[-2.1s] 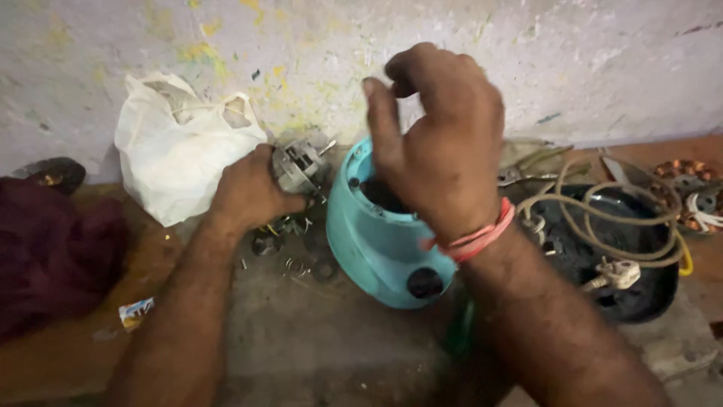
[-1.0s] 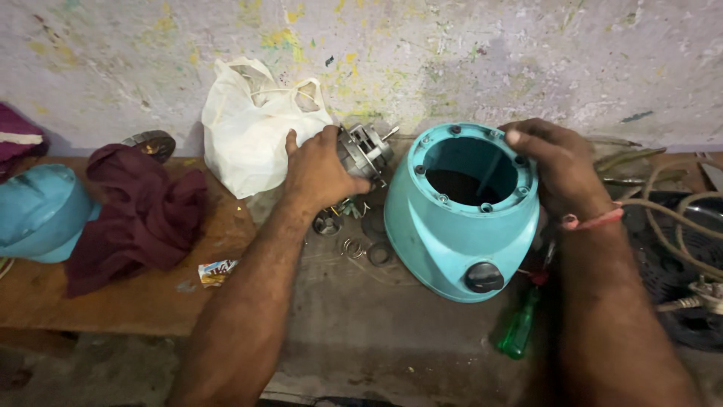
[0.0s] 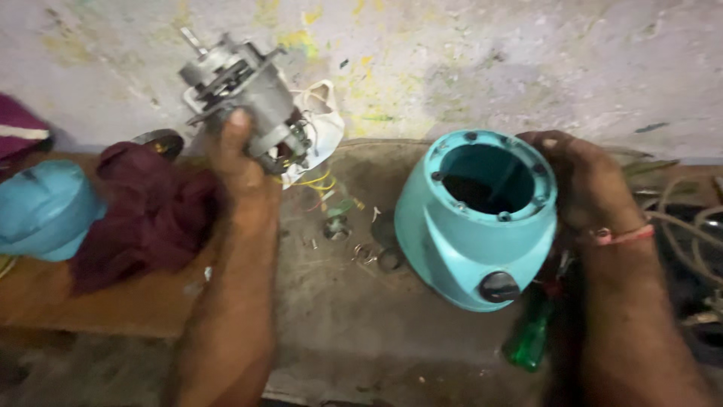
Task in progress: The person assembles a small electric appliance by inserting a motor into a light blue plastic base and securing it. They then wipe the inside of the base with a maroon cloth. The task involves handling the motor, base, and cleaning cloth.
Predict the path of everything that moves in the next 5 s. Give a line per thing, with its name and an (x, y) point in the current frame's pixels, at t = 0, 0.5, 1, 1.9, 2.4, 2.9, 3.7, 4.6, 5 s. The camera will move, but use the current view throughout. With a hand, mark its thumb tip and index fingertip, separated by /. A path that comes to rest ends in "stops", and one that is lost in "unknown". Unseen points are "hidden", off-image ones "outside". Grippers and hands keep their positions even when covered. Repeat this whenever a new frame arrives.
grey metal electric motor with wires: (249, 104) (237, 102) (269, 109) (296, 116) (331, 146) (324, 141) (307, 134) (277, 122) (233, 117)
metal pliers with olive-yellow handles: (638, 177) (638, 177) (638, 177) (638, 177) (638, 177) (591, 195) (411, 290) (353, 203) (317, 222)
left hand: (239, 120)/(240, 89) (193, 120)/(228, 74) (206, 113)/(285, 79) (241, 113)/(296, 85) (297, 129)/(337, 130) (287, 132)/(325, 122) (270, 131)/(304, 117) (231, 126)/(274, 103) (181, 116)/(223, 89)
right hand: (550, 143)/(522, 142) (538, 155)/(521, 141) (482, 156)/(472, 126) (604, 212)/(619, 203) (636, 182)/(630, 153) (615, 183)/(615, 173) (438, 235)/(417, 230) (362, 251)/(360, 221) (363, 273)/(357, 225)

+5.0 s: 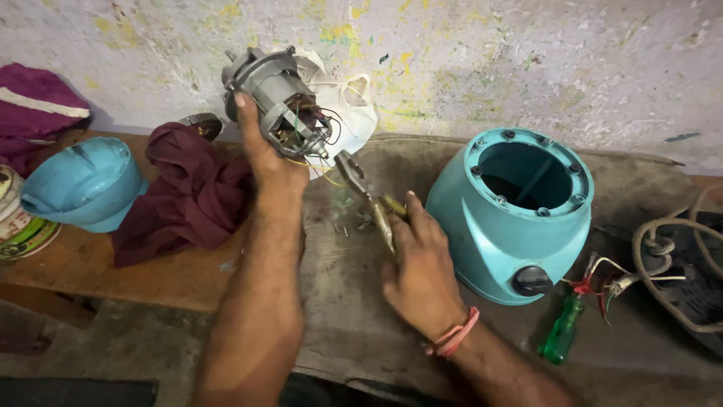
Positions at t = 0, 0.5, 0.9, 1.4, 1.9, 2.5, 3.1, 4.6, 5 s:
grey metal electric motor with wires: (279, 103) (298, 106) (295, 108) (296, 107) (294, 104) (293, 102) (340, 95) (378, 78) (350, 105)
metal pliers with olive-yellow handles: (374, 206) (361, 199) (361, 205) (361, 204) (362, 209) (361, 210) (395, 216) (425, 215) (411, 247)
left hand: (234, 98)/(270, 75) (263, 98)/(288, 86) (259, 99)/(298, 86) (260, 98)/(300, 85) (255, 101)/(290, 78) (256, 108)/(281, 74) (310, 95)/(347, 72) (337, 75)/(393, 57) (307, 96)/(347, 76)
right hand: (396, 263)/(394, 215) (388, 259)/(393, 212) (386, 267)/(389, 215) (381, 264)/(387, 218) (381, 272)/(378, 233) (371, 253)/(406, 207) (402, 272)/(413, 224) (413, 279)/(416, 224) (419, 295)/(397, 260)

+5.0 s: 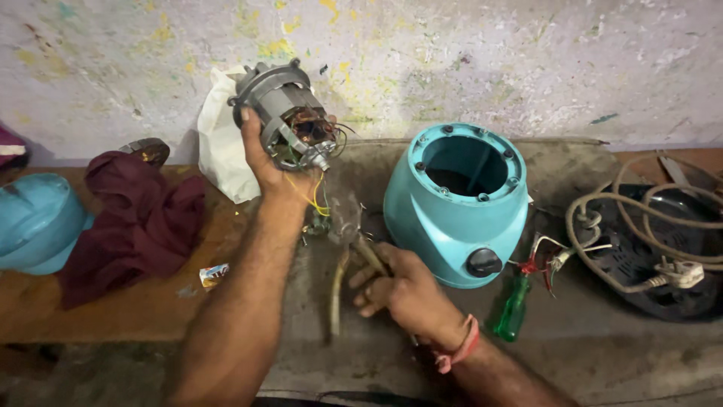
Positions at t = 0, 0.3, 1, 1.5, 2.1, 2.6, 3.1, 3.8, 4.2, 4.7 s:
grey metal electric motor with wires: (286, 115) (318, 129) (347, 160) (351, 158) (345, 158) (364, 171) (390, 184) (403, 200) (406, 201) (410, 207)
light blue plastic mixer base with black knob: (455, 205) (455, 205) (455, 205) (455, 205) (447, 206) (484, 169) (487, 160) stops
metal pliers with olive-yellow handles: (354, 246) (433, 220) (575, 121) (573, 157) stops
left hand: (238, 112)/(280, 88) (287, 115)/(314, 105) (356, 152)/(350, 147) (357, 167)/(348, 142) (350, 165)/(352, 151) (362, 197)/(365, 150) (386, 223)/(384, 149) (400, 236)/(404, 165) (401, 238)/(407, 169) (403, 242)/(408, 172)
right hand: (376, 292)/(353, 262) (472, 283)/(449, 228) (600, 146)/(596, 126) (540, 111)/(558, 115) (447, 236)/(456, 195) (480, 182)/(500, 158) (423, 173)/(429, 160) (446, 195)/(448, 187) (444, 185)/(460, 195) (458, 207)/(458, 200)

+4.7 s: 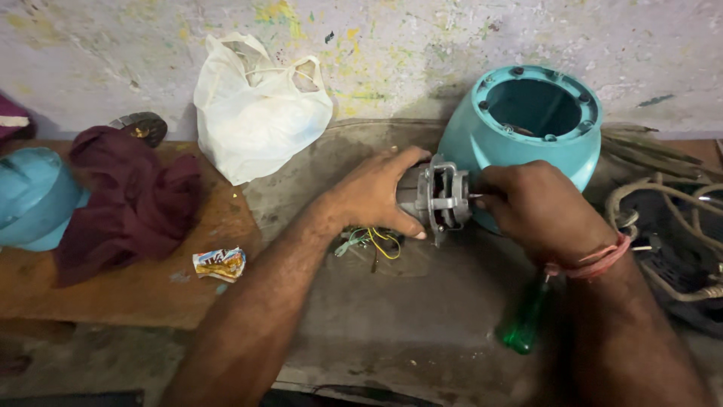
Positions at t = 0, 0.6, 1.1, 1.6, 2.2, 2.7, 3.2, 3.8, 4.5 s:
grey metal electric motor with wires: (427, 198) (427, 199) (428, 201) (421, 202) (423, 203) (423, 196) (396, 142) (296, 88) (278, 92)
light blue plastic mixer base with black knob: (523, 145) (523, 145) (523, 145) (523, 145) (523, 145) (523, 145) (523, 145) (523, 145) (492, 157)
left hand: (417, 235)/(428, 158) (416, 237)/(429, 160) (417, 238)/(429, 161) (395, 183)/(389, 129) (422, 246)/(430, 150) (413, 237)/(421, 152) (407, 189)/(381, 112) (249, 98)/(290, 65) (221, 99)/(282, 68)
right hand: (482, 199)/(482, 192) (484, 202)/(486, 197) (485, 207)/(486, 198) (487, 208)/(480, 194) (484, 212)/(483, 199) (472, 195)/(479, 190) (473, 176)/(493, 138) (437, 211)/(447, 183) (475, 172)/(501, 141)

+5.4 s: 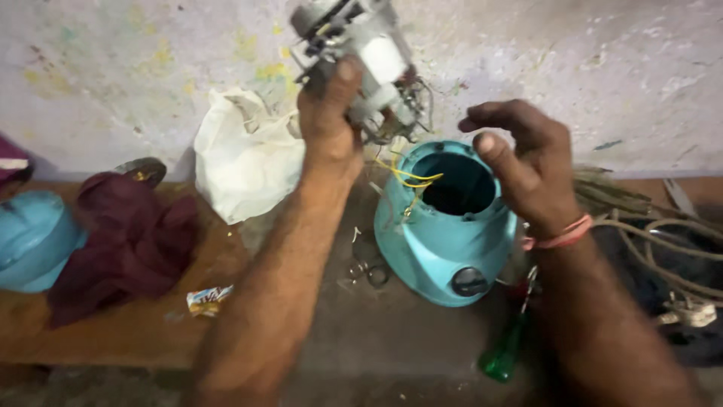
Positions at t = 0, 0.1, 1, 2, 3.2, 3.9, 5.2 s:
grey metal electric motor with wires: (364, 66) (387, 58) (398, 39) (432, 58) (437, 86) (444, 104) (422, 97)
left hand: (344, 74)/(359, 55) (388, 75)/(382, 48) (332, 76)/(395, 27) (382, 76)/(438, 47) (414, 114)/(427, 56) (423, 111)/(445, 82) (391, 82)/(427, 78)
right hand: (481, 142)/(476, 119) (469, 163)/(461, 128) (500, 132)/(512, 131) (460, 172)/(475, 163) (457, 199)/(453, 171) (543, 118)/(536, 123) (529, 194)/(516, 199)

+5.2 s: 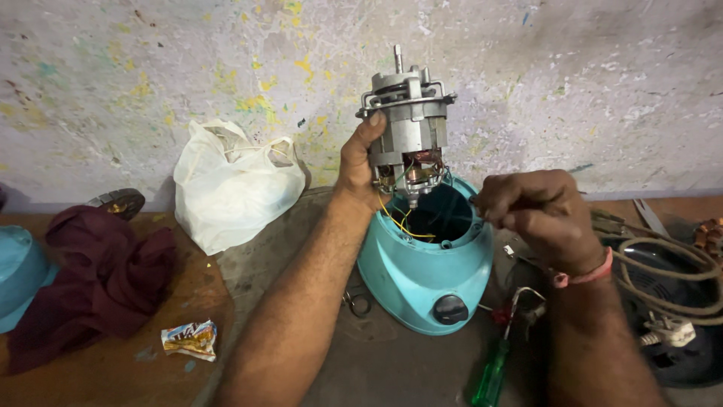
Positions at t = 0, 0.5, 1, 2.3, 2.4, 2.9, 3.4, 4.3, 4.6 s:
grey metal electric motor with wires: (407, 130) (412, 133) (392, 124) (360, 117) (359, 119) (362, 119) (367, 119) (365, 117) (354, 119)
left hand: (376, 116)/(411, 111) (381, 120)/(421, 117) (354, 115)/(395, 99) (312, 118)/(356, 99) (310, 113)/(360, 93) (318, 111)/(351, 87) (320, 111)/(353, 82) (318, 113)/(356, 84) (301, 116)/(360, 91)
right hand: (513, 224)/(500, 228) (466, 217)/(448, 210) (440, 229)/(439, 209) (441, 221)/(414, 197) (430, 233)/(432, 237) (417, 239)/(418, 234) (462, 187)/(458, 178) (469, 193)/(462, 194) (484, 204)/(462, 203)

